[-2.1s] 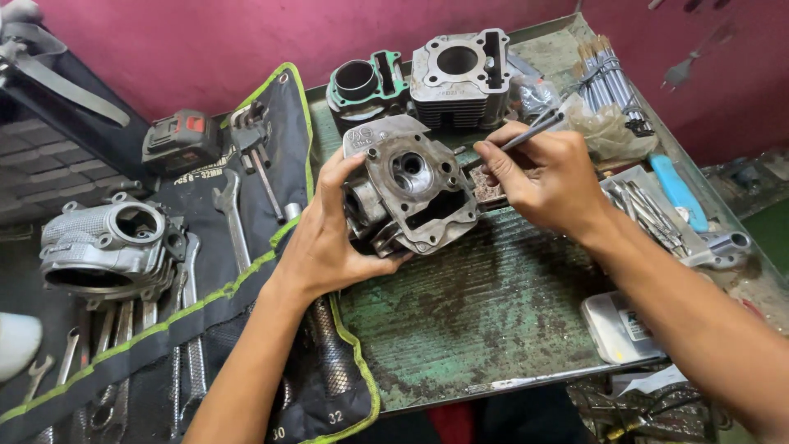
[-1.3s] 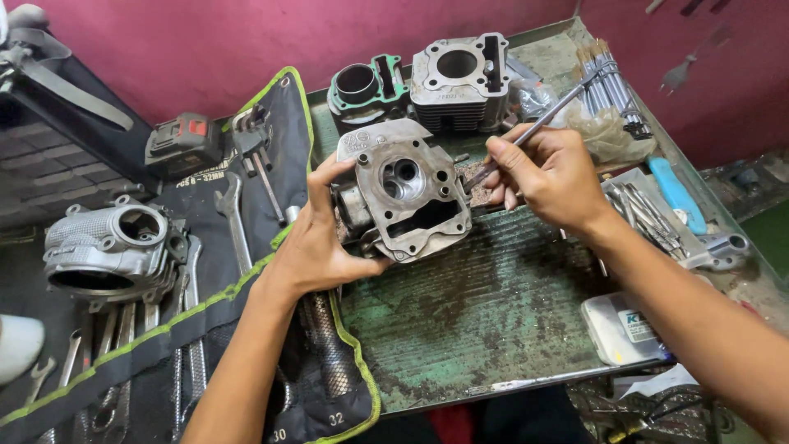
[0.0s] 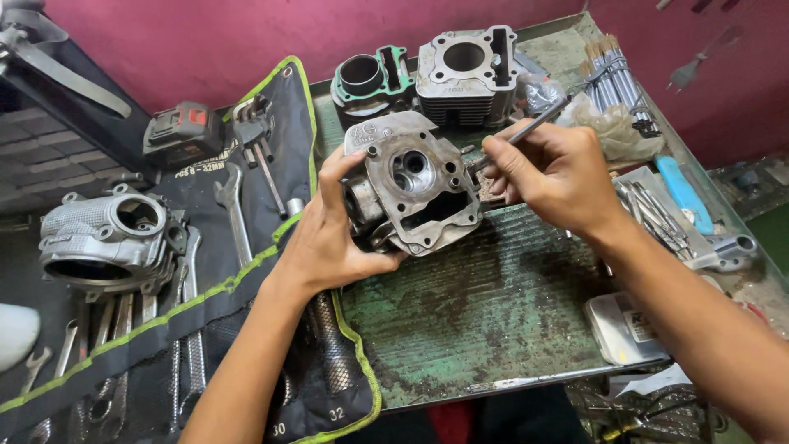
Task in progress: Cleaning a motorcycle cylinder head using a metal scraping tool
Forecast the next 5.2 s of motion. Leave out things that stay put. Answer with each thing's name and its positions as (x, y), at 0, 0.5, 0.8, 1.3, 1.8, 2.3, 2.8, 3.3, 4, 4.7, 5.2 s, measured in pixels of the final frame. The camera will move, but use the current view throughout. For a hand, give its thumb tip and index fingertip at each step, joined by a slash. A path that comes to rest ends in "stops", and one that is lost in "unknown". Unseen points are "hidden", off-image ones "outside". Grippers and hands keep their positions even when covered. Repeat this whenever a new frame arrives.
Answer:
thin metal scraping tool: (523, 133) (483, 114) (510, 101) (515, 121) (527, 136) (558, 129) (550, 142) (527, 179) (531, 178) (525, 167) (517, 172)
right hand: (488, 148)/(485, 156) (462, 144)/(471, 145) (489, 112)/(490, 143) (506, 112)/(501, 135) (513, 128)/(521, 147) (524, 127)/(529, 147) (518, 139)/(529, 157) (491, 184)/(497, 188) (492, 186)/(504, 184) (488, 176)/(486, 168) (481, 180)/(480, 173)

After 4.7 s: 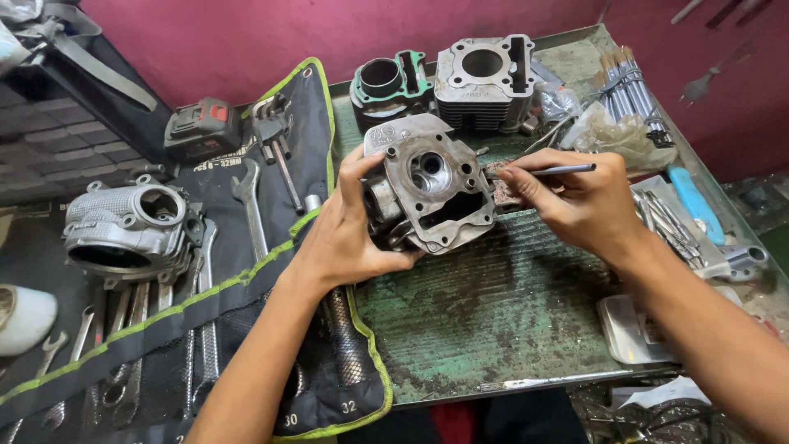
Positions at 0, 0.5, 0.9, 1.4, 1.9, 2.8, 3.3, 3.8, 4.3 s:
thin metal scraping tool: (542, 171) (534, 176) (550, 159) (550, 162) (544, 167) (526, 175) (530, 177) (531, 174) (521, 174)
left hand: (415, 263)/(377, 159) (414, 261)/(376, 157) (414, 262)/(374, 159) (411, 259)/(372, 161) (406, 258)/(368, 160) (394, 259)/(363, 162) (396, 258)/(366, 159) stops
right hand: (505, 179)/(504, 172) (498, 183)/(497, 176) (517, 160)/(515, 164) (517, 162)/(514, 168) (507, 169)/(508, 170) (494, 167)/(496, 174) (497, 171)/(497, 176) (499, 169)/(496, 175) (490, 169)/(487, 178)

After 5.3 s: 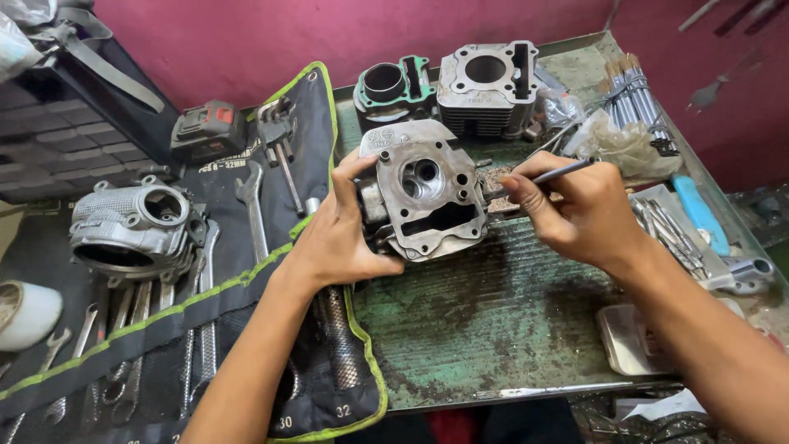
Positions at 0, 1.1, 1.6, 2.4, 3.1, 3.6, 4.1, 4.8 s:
thin metal scraping tool: (538, 180) (556, 177) (562, 193) (548, 201) (539, 179) (524, 191) (534, 185) (567, 162)
right hand: (508, 176)/(508, 191) (522, 159)/(534, 184) (519, 164)/(545, 204) (505, 173)/(548, 220) (507, 186)/(508, 177) (494, 188)/(487, 190) (502, 175)/(496, 181) (530, 157)/(525, 173)

